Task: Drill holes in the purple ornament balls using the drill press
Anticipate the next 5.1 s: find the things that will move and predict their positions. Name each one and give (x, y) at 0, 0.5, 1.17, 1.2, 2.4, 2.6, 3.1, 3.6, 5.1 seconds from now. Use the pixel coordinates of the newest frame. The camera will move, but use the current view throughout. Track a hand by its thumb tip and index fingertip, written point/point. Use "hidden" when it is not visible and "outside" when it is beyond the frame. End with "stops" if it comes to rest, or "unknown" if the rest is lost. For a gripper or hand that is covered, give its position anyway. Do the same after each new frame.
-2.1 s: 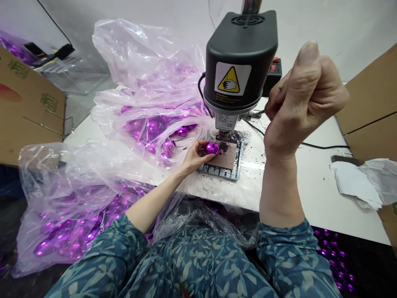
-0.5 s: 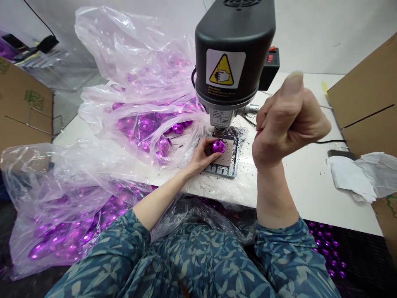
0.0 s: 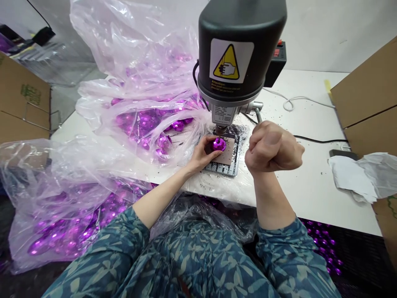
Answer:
drill press feed lever: (259, 117) (264, 99) (261, 102) (261, 102) (272, 86) (281, 90) (271, 100) (269, 102) (266, 103)
purple ornament ball: (219, 145) (219, 144) (210, 157) (210, 157) (205, 200) hidden hidden hidden hidden
purple ornament ball: (178, 126) (178, 126) (178, 126) (178, 126) (178, 126) (178, 126) (182, 121) (194, 143) (216, 143)
left hand: (223, 152)/(217, 139) (223, 151)/(216, 139) (211, 164)/(209, 155) (211, 165)/(209, 156) (213, 201)/(211, 195) (211, 207)/(211, 205) (185, 132)/(187, 124) (190, 133)/(192, 133) (219, 149)/(210, 138)

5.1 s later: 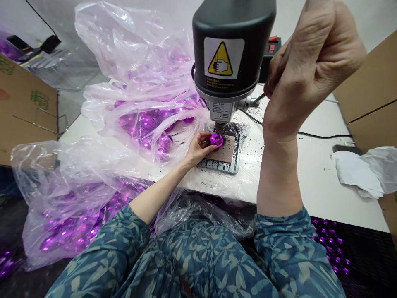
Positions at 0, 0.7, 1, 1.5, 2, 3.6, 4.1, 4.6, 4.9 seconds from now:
drill press feed lever: (261, 98) (260, 98) (255, 104) (255, 108) (255, 112) (254, 93) (258, 94) (254, 96) (255, 97)
purple ornament ball: (188, 120) (188, 120) (188, 120) (188, 120) (188, 120) (188, 120) (192, 120) (199, 142) (202, 142)
left hand: (219, 146)/(210, 136) (225, 149)/(216, 138) (225, 149)/(215, 139) (224, 149)/(215, 139) (224, 149)/(215, 139) (201, 155)/(204, 154) (196, 121)/(195, 120) (197, 133)/(203, 136) (203, 138)/(205, 134)

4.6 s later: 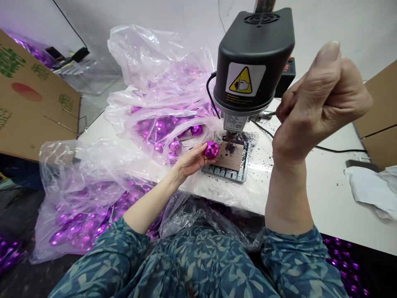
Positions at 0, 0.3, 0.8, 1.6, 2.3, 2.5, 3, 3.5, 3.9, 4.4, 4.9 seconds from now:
drill press feed lever: (272, 114) (273, 115) (275, 117) (273, 118) (269, 123) (269, 124) (270, 120) (271, 116) (271, 114) (272, 115) (275, 117)
purple ornament ball: (211, 150) (213, 150) (224, 148) (230, 152) (230, 151) (230, 151) (229, 152) (231, 212) hidden hidden hidden
purple ornament ball: hidden hidden hidden hidden hidden hidden hidden hidden hidden (201, 132) (222, 147)
left hand: (207, 141)/(213, 144) (213, 146)/(214, 142) (224, 152)/(221, 141) (231, 158)/(228, 144) (231, 158)/(228, 145) (231, 158)/(228, 145) (232, 158)/(228, 145) (226, 225)/(236, 217) (209, 173)/(217, 171) (206, 137)/(201, 130) (225, 152)/(218, 142)
right hand: (332, 48)/(295, 106) (330, 53)/(293, 108) (325, 63)/(295, 113) (317, 85)/(284, 125) (286, 133)/(275, 155) (278, 140)/(275, 161) (299, 111)/(276, 144) (328, 59)/(291, 108) (324, 61)/(293, 113) (326, 66)/(293, 117) (324, 72)/(294, 120)

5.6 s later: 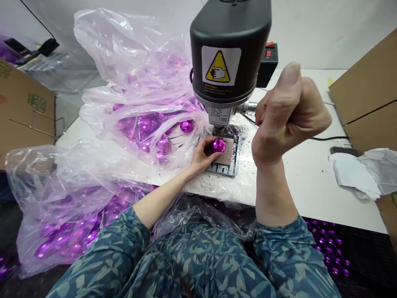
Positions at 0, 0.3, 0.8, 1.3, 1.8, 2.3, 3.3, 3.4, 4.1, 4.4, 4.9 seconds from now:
drill press feed lever: (254, 107) (253, 110) (252, 115) (253, 106) (252, 103) (251, 103) (256, 105) (255, 105) (253, 111) (252, 114) (252, 117)
purple ornament ball: (219, 146) (219, 146) (219, 145) (217, 147) (215, 205) hidden hidden hidden hidden hidden hidden
purple ornament ball: (186, 126) (186, 126) (186, 126) (186, 126) (186, 126) (187, 125) (215, 144) (217, 145) stops
left hand: (222, 152)/(216, 140) (223, 152)/(216, 140) (223, 152)/(217, 140) (221, 153)/(214, 143) (212, 222)/(218, 216) (191, 119)/(188, 122) (219, 151)/(213, 136) (221, 152)/(215, 137) stops
right hand: (289, 70)/(268, 120) (277, 101)/(261, 138) (259, 130)/(258, 153) (299, 7)/(277, 96) unknown

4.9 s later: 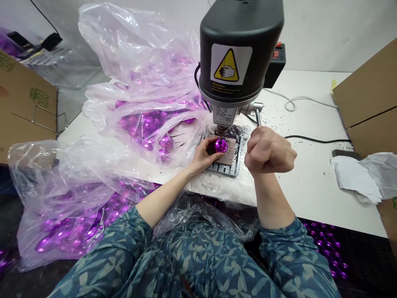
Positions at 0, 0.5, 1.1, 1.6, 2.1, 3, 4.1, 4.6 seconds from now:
drill press feed lever: (258, 118) (262, 100) (261, 96) (264, 97) (265, 99) (265, 102) (258, 115) (259, 116)
purple ornament ball: (221, 147) (219, 192) hidden hidden hidden hidden hidden hidden
purple ornament ball: hidden hidden hidden (192, 130) (213, 142) (221, 145) stops
left hand: (225, 154)/(218, 139) (226, 203)/(230, 191) (194, 130)/(195, 131) (197, 133)/(192, 127) (217, 147)/(207, 138) (225, 152)/(216, 140) stops
right hand: (261, 134)/(259, 156) (314, 3)/(291, 77) unknown

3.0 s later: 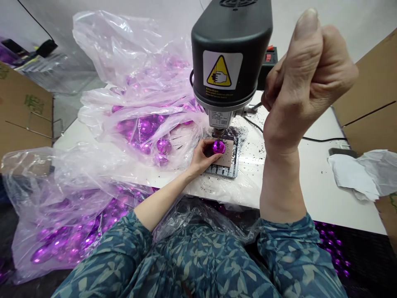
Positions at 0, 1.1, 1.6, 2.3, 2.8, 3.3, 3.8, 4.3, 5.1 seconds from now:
drill press feed lever: (257, 106) (253, 118) (253, 119) (256, 106) (254, 102) (255, 104) (256, 108) (258, 109) (258, 111)
purple ornament ball: (218, 147) (218, 147) (218, 148) (213, 208) hidden hidden hidden hidden hidden
purple ornament ball: hidden hidden hidden hidden hidden hidden (207, 141) (217, 145) (215, 145)
left hand: (223, 154)/(214, 142) (222, 154)/(214, 143) (223, 154)/(214, 143) (210, 221)/(221, 221) (193, 133)/(194, 133) unknown

